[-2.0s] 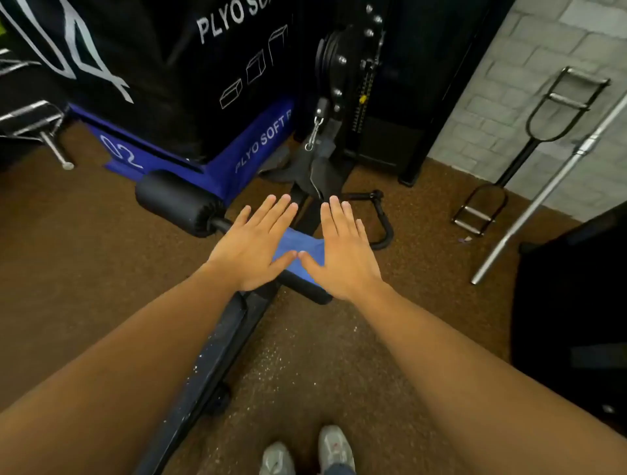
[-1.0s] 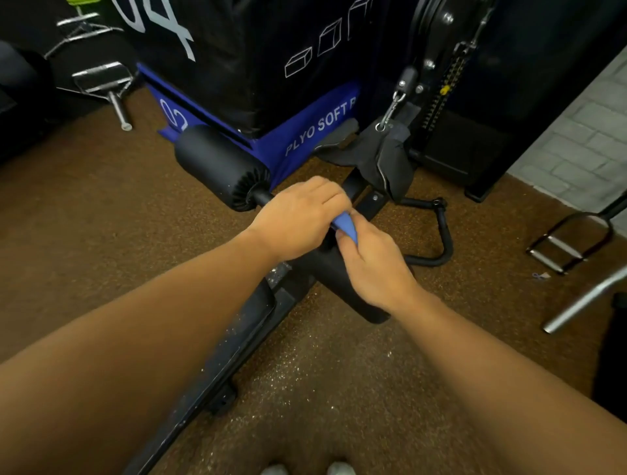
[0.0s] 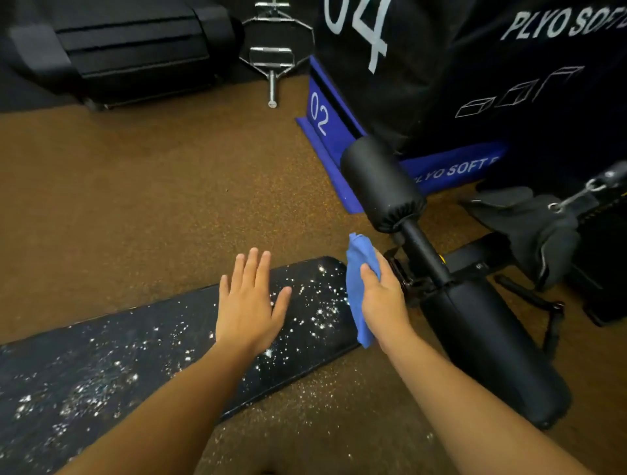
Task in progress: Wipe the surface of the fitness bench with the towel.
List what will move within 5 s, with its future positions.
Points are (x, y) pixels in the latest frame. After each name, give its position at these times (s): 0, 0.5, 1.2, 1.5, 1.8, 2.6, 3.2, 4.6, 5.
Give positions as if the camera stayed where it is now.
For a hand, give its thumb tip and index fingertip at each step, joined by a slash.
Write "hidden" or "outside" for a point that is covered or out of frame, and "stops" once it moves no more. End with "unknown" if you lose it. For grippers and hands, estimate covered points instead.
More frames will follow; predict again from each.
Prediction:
blue towel: (362, 286) (362, 279) (336, 292) (335, 296) (337, 301) (339, 298) (336, 306) (322, 306) (306, 322)
left hand: (286, 286)/(263, 250) (264, 309)/(234, 281) (267, 320)/(243, 289) (266, 319)/(243, 290) (265, 320)/(243, 290) (266, 320)/(242, 291) (265, 322)/(242, 291) stops
right hand: (363, 265)/(359, 240) (358, 265)/(371, 240) (310, 298)/(305, 269) (314, 293)/(313, 262) (324, 297)/(323, 268) (327, 289)/(329, 261) (326, 304)/(323, 272) (304, 303)/(306, 270) (290, 329)/(290, 293)

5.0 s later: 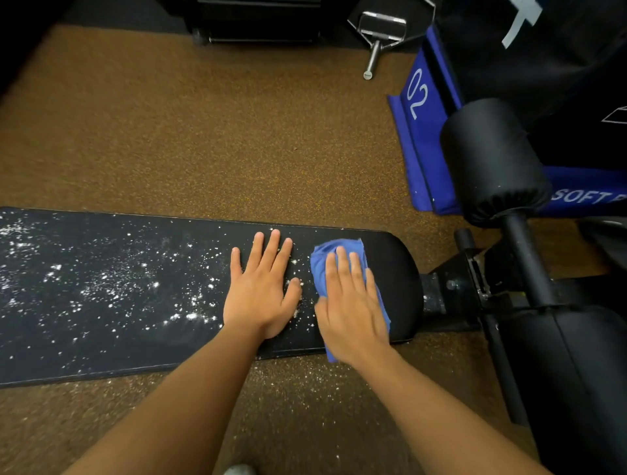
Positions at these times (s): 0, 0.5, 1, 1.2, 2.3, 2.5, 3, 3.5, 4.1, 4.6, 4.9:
blue towel: (347, 294) (345, 264) (344, 267) (335, 275) (336, 271) (340, 299) (326, 289) (325, 276) (326, 270) (329, 265) (317, 296)
left hand: (296, 276)/(287, 237) (295, 276)/(286, 238) (292, 277)/(284, 237) (287, 279)/(282, 235) (283, 282)/(274, 235) (282, 282)/(273, 236) (280, 282)/(271, 234) (280, 282)/(269, 232) (273, 279)/(261, 229) (271, 277)/(259, 227) (267, 278)/(253, 227)
right hand: (326, 295)/(337, 257) (318, 254)/(339, 220) (317, 258)/(339, 222) (312, 268)/(324, 230) (312, 263)/(330, 226) (322, 304)/(327, 264) (304, 291)/(312, 253) (300, 271)/(314, 233) (297, 266)/(314, 227) (303, 257)/(323, 220) (292, 302)/(302, 263)

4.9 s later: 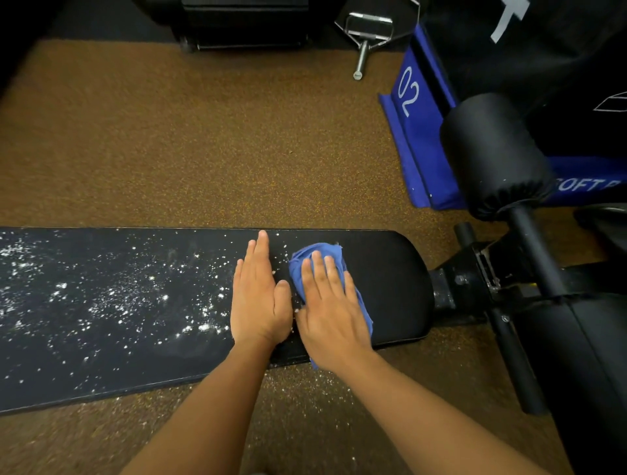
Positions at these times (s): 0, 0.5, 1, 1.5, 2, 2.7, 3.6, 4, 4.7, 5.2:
blue towel: (328, 299) (335, 304) (325, 298) (278, 271) (293, 286) (287, 271) (263, 279) (293, 281) (301, 284) (262, 310)
left hand: (278, 285)/(261, 233) (338, 279)/(317, 237) (354, 299)/(340, 261) (303, 270)/(291, 236) (319, 285)/(313, 249) (306, 265)/(299, 232) (282, 279)/(275, 238) (313, 283)/(310, 240) (323, 284)/(317, 239) (288, 319)/(272, 266)
right hand: (304, 307)/(311, 267) (362, 258)/(371, 226) (352, 261)/(356, 231) (340, 264)/(355, 235) (324, 262)/(331, 233) (329, 264)/(330, 235) stops

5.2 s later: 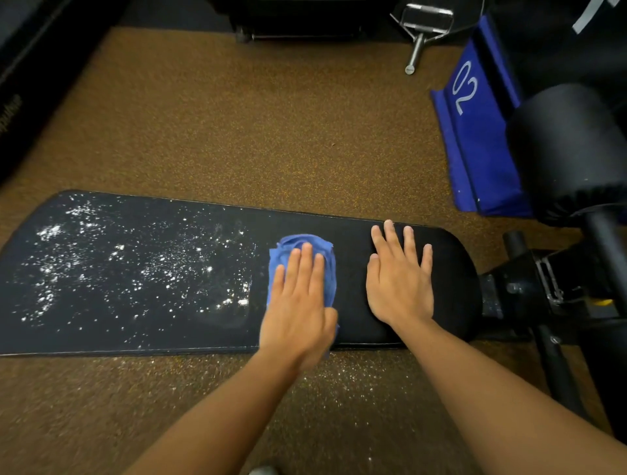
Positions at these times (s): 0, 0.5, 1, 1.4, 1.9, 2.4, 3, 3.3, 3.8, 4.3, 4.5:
blue towel: (302, 292) (307, 257) (343, 268) (278, 266) (316, 254) (302, 298) (270, 270) (307, 279) (270, 270) stops
left hand: (327, 304)/(315, 250) (323, 261)/(314, 213) (362, 271)/(359, 223) (295, 272)/(281, 224) (334, 254)/(325, 209) (327, 314)/(309, 257) (287, 274)/(271, 229) (328, 282)/(315, 230) (288, 275)/(272, 227) (292, 272)/(276, 225) (276, 267)/(268, 221)

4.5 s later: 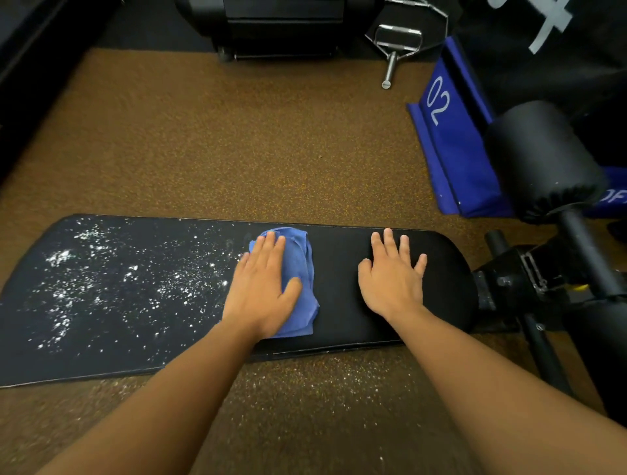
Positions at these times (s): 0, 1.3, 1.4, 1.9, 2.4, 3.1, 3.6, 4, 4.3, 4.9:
blue towel: (284, 282) (278, 271) (274, 271) (288, 268) (277, 289) (262, 279) (251, 300) (252, 252) (238, 306) (227, 295)
left hand: (293, 276)/(279, 234) (185, 277)/(180, 240) (183, 278)/(179, 240) (183, 278)/(180, 240) (180, 278)/(180, 240) (181, 280)/(181, 241) (181, 281)/(181, 242) (179, 281)/(178, 241) (171, 283)/(171, 243) (172, 282)/(174, 244)
right hand: (368, 257)/(378, 229) (253, 252)/(272, 222) (250, 256)/(267, 224) (266, 253)/(280, 220) (257, 283)/(264, 248) (240, 271)/(253, 236) (230, 303)/(235, 263) (226, 246)/(244, 210) (216, 314)/(222, 269) (204, 300)/(211, 255)

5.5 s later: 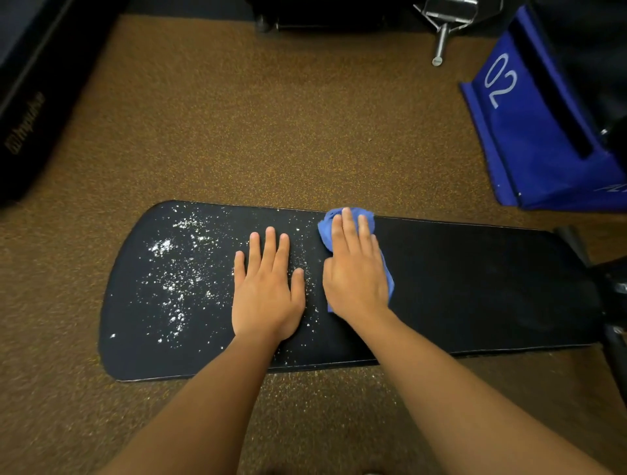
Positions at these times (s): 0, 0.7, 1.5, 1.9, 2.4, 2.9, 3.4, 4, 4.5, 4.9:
blue towel: (355, 261) (357, 307) (376, 253) (333, 291) (333, 295) (339, 252) (307, 249) (315, 253) (299, 289) (334, 244)
left hand: (297, 267)/(281, 233) (289, 268)/(281, 234) (293, 267)/(282, 233) (289, 267)/(281, 232) (354, 286)/(330, 247) (356, 244)/(353, 210) (316, 247)/(317, 208) (323, 250)/(327, 211) (310, 288)/(306, 246) (343, 238)/(349, 204)
right hand: (334, 256)/(340, 217) (338, 316)/(333, 272) (359, 245)/(369, 211) (311, 290)/(312, 247) (373, 242)/(381, 208) (374, 251)/(377, 228) (363, 256)/(374, 223) (366, 258)/(372, 225) (364, 259)/(373, 226) (370, 257)/(372, 226)

